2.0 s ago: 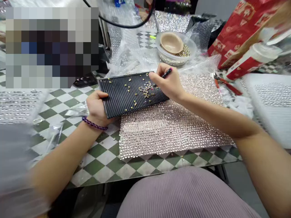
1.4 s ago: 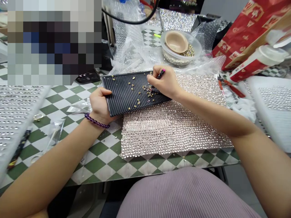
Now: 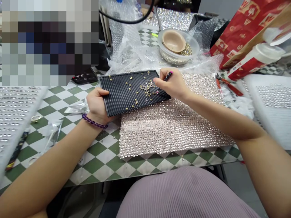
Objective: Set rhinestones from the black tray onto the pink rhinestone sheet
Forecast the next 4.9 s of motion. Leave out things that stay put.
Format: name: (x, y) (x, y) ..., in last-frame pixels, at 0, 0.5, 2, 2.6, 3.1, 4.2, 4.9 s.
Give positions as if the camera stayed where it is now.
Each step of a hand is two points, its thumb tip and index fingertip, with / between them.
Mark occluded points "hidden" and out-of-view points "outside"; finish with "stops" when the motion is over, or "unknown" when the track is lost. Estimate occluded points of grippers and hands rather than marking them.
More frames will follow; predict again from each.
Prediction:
dark rhinestone picker pen with pink tip: (165, 79) (187, 85) (205, 113) (158, 71) (167, 69) (202, 110) (161, 70)
left hand: (110, 91)/(112, 81) (110, 91)/(114, 81) (112, 92)/(119, 80) stops
right hand: (157, 80)/(166, 83) (172, 81)/(187, 89) (190, 107)/(204, 116) (149, 72)/(158, 74) (156, 68)/(167, 73) (187, 105)/(198, 115) (154, 69)/(161, 71)

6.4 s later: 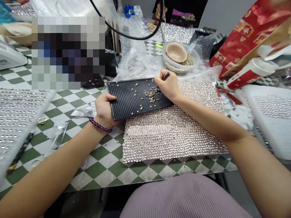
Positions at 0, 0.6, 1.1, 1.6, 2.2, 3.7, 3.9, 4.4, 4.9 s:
dark rhinestone picker pen with pink tip: (164, 79) (164, 80) (164, 78) (165, 78) (203, 120) (203, 120) (202, 120) (190, 90) (162, 84)
right hand: (157, 79)/(164, 81) (157, 79)/(164, 81) (157, 78)/(164, 82) (158, 74)/(165, 79) (191, 115)/(202, 126) (192, 114)/(202, 125) (191, 115)/(201, 125) (175, 83)/(185, 91) (152, 78)/(163, 87)

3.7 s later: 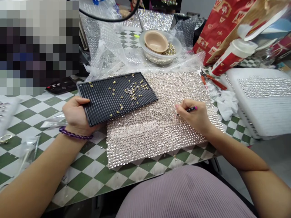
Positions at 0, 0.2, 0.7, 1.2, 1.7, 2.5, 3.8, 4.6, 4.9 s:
dark rhinestone picker pen with pink tip: (187, 111) (187, 111) (168, 80) (141, 78) (141, 77) (140, 78) (178, 89) (185, 107) (185, 108)
right hand: (177, 106)/(187, 116) (176, 107)/(186, 116) (152, 75)/(164, 82) (128, 73)/(142, 82) (128, 72)/(142, 80) (130, 75)/(141, 82) (156, 87)/(175, 91) (169, 109)/(183, 113) (169, 110)/(183, 115)

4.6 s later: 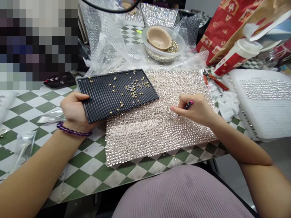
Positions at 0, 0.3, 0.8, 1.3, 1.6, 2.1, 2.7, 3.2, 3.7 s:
dark rhinestone picker pen with pink tip: (187, 107) (186, 108) (184, 110) (186, 111) (190, 112) (191, 108) (140, 73) (139, 74) (139, 76)
left hand: (91, 97)/(102, 82) (91, 97)/(100, 83) (92, 98)/(102, 86) (92, 98)/(102, 84) (92, 97)/(102, 84) (91, 96)/(100, 83) (89, 95)/(96, 85) (90, 95)/(97, 86) (89, 96)/(98, 87)
right hand: (170, 108)/(184, 113) (170, 110)/(184, 115) (169, 112)/(182, 117) (170, 113)/(183, 118) (172, 110)/(185, 117) (173, 107)/(188, 114) (124, 70)/(136, 76) (133, 74)/(137, 77) (131, 75)/(139, 80)

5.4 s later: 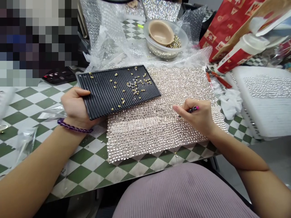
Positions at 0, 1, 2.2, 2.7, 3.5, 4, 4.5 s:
dark rhinestone picker pen with pink tip: (189, 111) (189, 116) (149, 66) (149, 66) (193, 90) (193, 107) (192, 108)
left hand: (93, 93)/(102, 81) (93, 91)/(100, 76) (90, 91)/(96, 82) (90, 91)/(97, 82) (91, 91)/(96, 78) (95, 94)/(102, 78) (94, 93)/(102, 81)
right hand: (174, 108)/(187, 117) (172, 113)/(184, 122) (139, 63)/(148, 69) (139, 64)/(148, 68) (176, 81)/(195, 93) (175, 106)/(190, 113) (176, 107)/(189, 115)

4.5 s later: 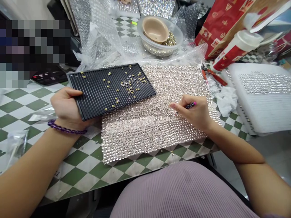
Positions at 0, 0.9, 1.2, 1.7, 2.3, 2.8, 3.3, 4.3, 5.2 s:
dark rhinestone picker pen with pink tip: (187, 107) (187, 107) (187, 107) (145, 64) (132, 67) (129, 66) (165, 52) (189, 105) (189, 106)
right hand: (171, 106)/(185, 113) (170, 106)/(183, 113) (173, 105)/(185, 113) (127, 61)/(143, 67) (122, 71)/(129, 71) (120, 73)/(129, 72) (136, 49)/(161, 58) (171, 105)/(186, 112) (174, 104)/(187, 112)

